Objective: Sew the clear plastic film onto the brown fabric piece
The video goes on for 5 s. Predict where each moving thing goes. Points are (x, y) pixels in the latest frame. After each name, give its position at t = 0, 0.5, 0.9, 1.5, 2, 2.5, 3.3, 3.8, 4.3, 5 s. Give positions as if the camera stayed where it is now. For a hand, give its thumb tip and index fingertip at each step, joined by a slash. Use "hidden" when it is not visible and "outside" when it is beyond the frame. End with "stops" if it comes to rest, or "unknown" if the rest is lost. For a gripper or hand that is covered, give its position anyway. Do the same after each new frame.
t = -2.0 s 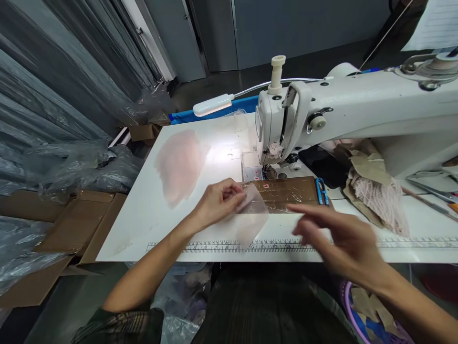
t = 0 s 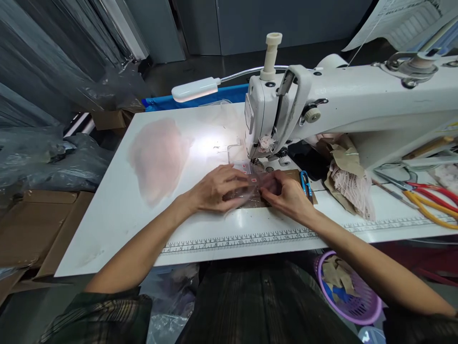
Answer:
left hand: (247, 206)/(251, 187) (250, 192)/(251, 183) (251, 196)/(249, 196) (249, 197)/(249, 196) stops
right hand: (264, 190)/(264, 185) (261, 193)/(256, 191) (264, 183)/(252, 180) (262, 187)/(250, 181) (264, 186)/(251, 181) (266, 189)/(250, 187) (266, 186)/(251, 182) (263, 187)/(249, 182) (264, 186)/(249, 180) (267, 192)/(252, 192)

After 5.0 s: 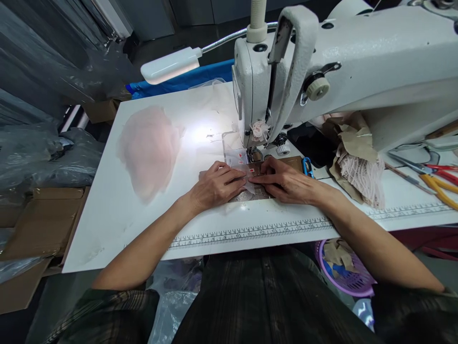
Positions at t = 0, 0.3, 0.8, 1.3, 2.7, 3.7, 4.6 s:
sheer pale pink film piece: (248, 183) (244, 181) (245, 178) (244, 177) (242, 168) (244, 168) (241, 161)
left hand: (243, 189)/(246, 185) (242, 181)/(242, 173) (243, 177)/(245, 167) (245, 181)/(247, 165) (245, 173)/(246, 158) (246, 175)/(247, 168) (244, 166)/(241, 160)
right hand: (264, 185)/(248, 184) (265, 185)/(248, 185) (265, 185)/(248, 183) (265, 184)/(249, 183) (262, 181)/(247, 175) (261, 179)/(248, 173) (269, 168)/(257, 164)

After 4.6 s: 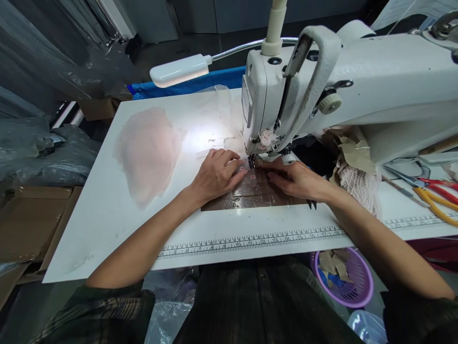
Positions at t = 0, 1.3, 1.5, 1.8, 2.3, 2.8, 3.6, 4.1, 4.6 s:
sheer pale pink film piece: (243, 168) (248, 171) (248, 169) (248, 169) (244, 165) (238, 161) (229, 152) stops
left hand: (246, 173)/(244, 167) (249, 188)/(252, 184) (248, 188)/(251, 183) (247, 187)/(250, 181) (245, 183)/(250, 174) (246, 184)/(249, 167) (229, 162)/(231, 154) (220, 196)/(221, 199) (205, 219)/(205, 227)
right hand: (271, 176)/(259, 172) (264, 181)/(251, 175) (263, 180)/(251, 173) (263, 181)/(251, 173) (260, 180)/(252, 171) (269, 163)/(269, 173) (286, 184)/(273, 180) (269, 195)/(254, 184) (238, 183)/(228, 170)

